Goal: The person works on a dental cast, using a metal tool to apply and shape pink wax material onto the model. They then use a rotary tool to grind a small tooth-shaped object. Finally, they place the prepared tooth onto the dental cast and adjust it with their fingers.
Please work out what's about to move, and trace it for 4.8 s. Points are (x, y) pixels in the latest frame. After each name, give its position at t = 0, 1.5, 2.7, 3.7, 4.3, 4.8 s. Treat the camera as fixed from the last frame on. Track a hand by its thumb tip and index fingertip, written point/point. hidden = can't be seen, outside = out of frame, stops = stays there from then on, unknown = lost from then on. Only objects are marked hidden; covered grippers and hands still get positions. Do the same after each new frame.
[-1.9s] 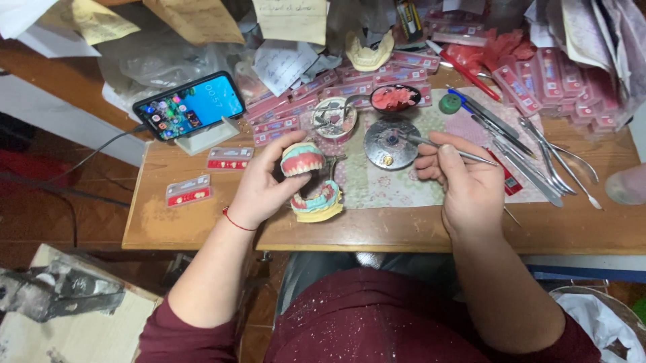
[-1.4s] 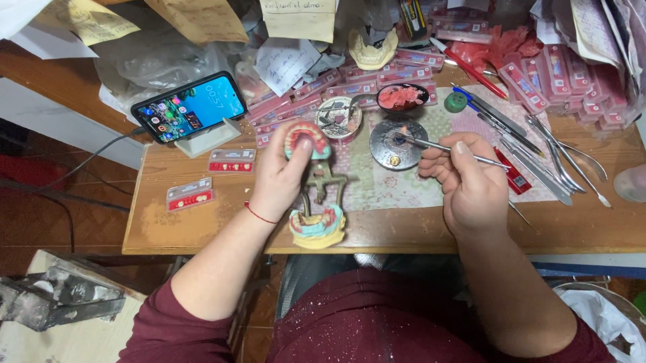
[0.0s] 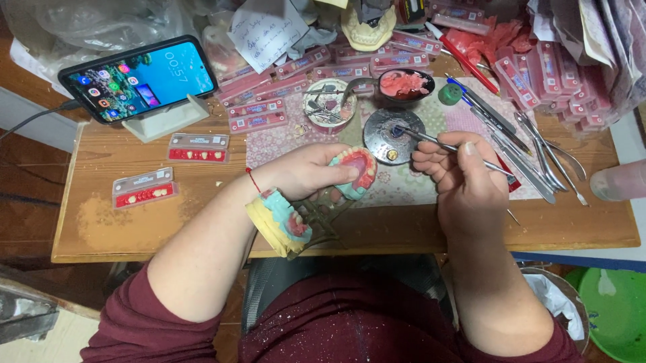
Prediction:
metal wax spatula: (454, 150) (452, 153) (452, 153) (420, 205) (415, 205) (420, 211)
right hand: (470, 145)/(447, 137) (462, 148)/(442, 140) (461, 149)/(441, 139) (430, 208)/(409, 192) (423, 205)/(404, 195) (427, 204)/(405, 198)

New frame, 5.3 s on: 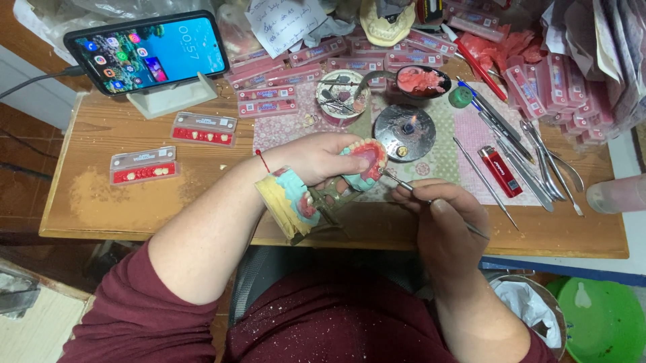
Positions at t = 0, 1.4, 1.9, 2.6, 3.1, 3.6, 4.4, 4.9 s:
hinged articulator with dental casts: (321, 189) (321, 189) (318, 189) (318, 185) (318, 184) (321, 182) (279, 192) (130, 249)
metal wax spatula: (435, 204) (509, 119) (432, 206) (453, 210) (459, 210) (514, 135) (472, 181) (468, 186)
left hand: (367, 166)/(374, 165) (370, 165)/(373, 169) (367, 166)/(372, 169) (369, 165)/(373, 170) (370, 163)/(378, 164) (368, 161)/(372, 160) (294, 136)/(302, 119) (84, 192)/(92, 177)
right hand: (440, 202)/(424, 193) (514, 107)/(487, 105) (438, 207)/(425, 196) (447, 211)/(435, 199) (449, 208)/(440, 200) (500, 124)/(481, 116) (464, 178)/(465, 170) (346, 191)/(344, 181)

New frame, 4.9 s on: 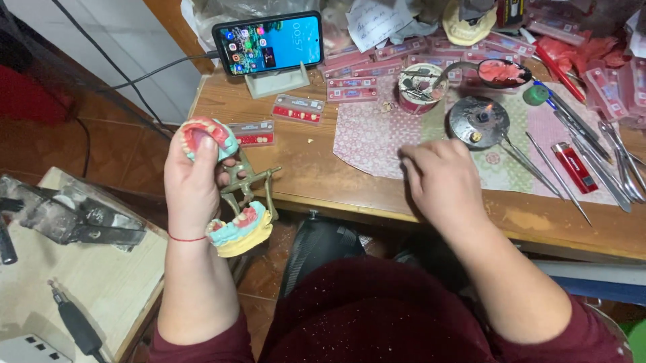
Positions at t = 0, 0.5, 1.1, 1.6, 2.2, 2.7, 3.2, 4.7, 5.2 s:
hinged articulator with dental casts: (230, 189) (234, 184) (259, 181) (257, 176) (234, 172) (307, 156) (393, 152) (390, 156) (387, 154)
small artificial tooth: (310, 140) (310, 140) (310, 140) (310, 140) (289, 140) (335, 124) (401, 100) (395, 117) (394, 112)
left hand: (208, 138)/(213, 129) (216, 135)/(219, 128) (240, 133)/(243, 127) (236, 126)/(238, 119) (200, 134)/(193, 119) (274, 121)/(262, 103) (378, 121)/(364, 100) stops
right hand: (406, 162)/(405, 153) (385, 223)/(389, 192) (542, 70)/(540, 68) (551, 60)/(559, 47) (304, 153)/(294, 144) (359, 107)/(360, 101) (414, 107)/(410, 92) (401, 126)/(401, 101) (401, 117)/(399, 103)

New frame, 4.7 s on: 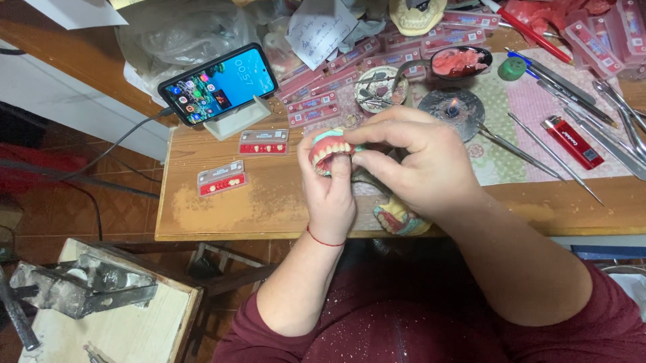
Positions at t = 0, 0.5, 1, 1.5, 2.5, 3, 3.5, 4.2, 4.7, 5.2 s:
left hand: (342, 152)/(326, 131) (344, 153)/(327, 131) (342, 153)/(324, 132) (344, 154)/(324, 132) (347, 157)/(325, 133) (342, 151)/(324, 130) (342, 151)/(326, 130) (345, 152)/(325, 130) (341, 145)/(324, 122) (367, 159)/(347, 113)
right hand: (357, 160)/(350, 135) (353, 153)/(346, 140) (351, 151)/(346, 141) (351, 147)/(345, 139) (356, 150)/(348, 141) (357, 143)/(355, 141) (353, 143)/(352, 142) (353, 146)/(354, 143) (431, 162)/(412, 132) (399, 222)/(416, 145)

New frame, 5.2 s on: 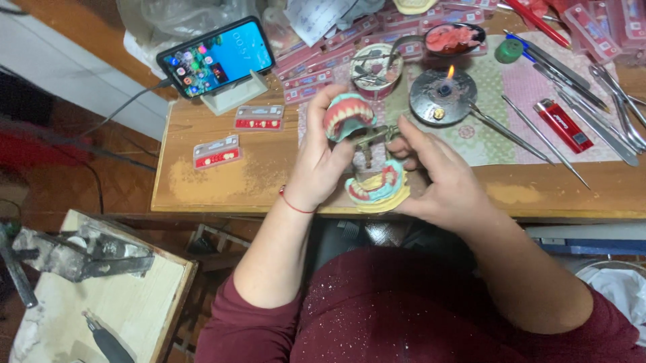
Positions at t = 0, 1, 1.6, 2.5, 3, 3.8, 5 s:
hinged articulator with dental casts: (363, 151) (383, 178) (383, 179) (350, 167) (357, 169) stops
left hand: (354, 133)/(336, 86) (349, 249)/(377, 141) (352, 250)/(378, 140) (343, 151)/(336, 120) (372, 180)/(356, 136) stops
right hand: (385, 196)/(403, 119) (377, 229)/(395, 135) (375, 228)/(396, 139) (373, 231)/(376, 141) (366, 182)/(382, 174) (371, 191)/(378, 178) (370, 185)/(384, 175)

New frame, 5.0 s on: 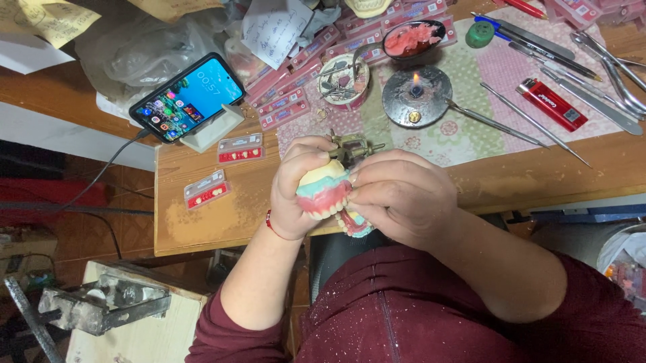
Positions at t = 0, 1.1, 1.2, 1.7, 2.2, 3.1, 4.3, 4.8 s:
hinged articulator with dental casts: (336, 187) (318, 174) (322, 174) (339, 191) (347, 201) (322, 159) stops
left hand: (355, 197)/(325, 157) (305, 143)/(281, 112) (312, 145)/(287, 110) (323, 266)/(319, 140) (352, 267)/(333, 171) (318, 140)/(312, 106) (331, 144)/(313, 111) (328, 139)/(312, 106)
right hand: (346, 202)/(355, 194) (350, 241)/(357, 170) (348, 240)/(353, 151) (363, 237)/(358, 143) (365, 254)/(358, 162) (347, 211)/(338, 173) (343, 208)/(336, 200) (350, 205)/(344, 200)

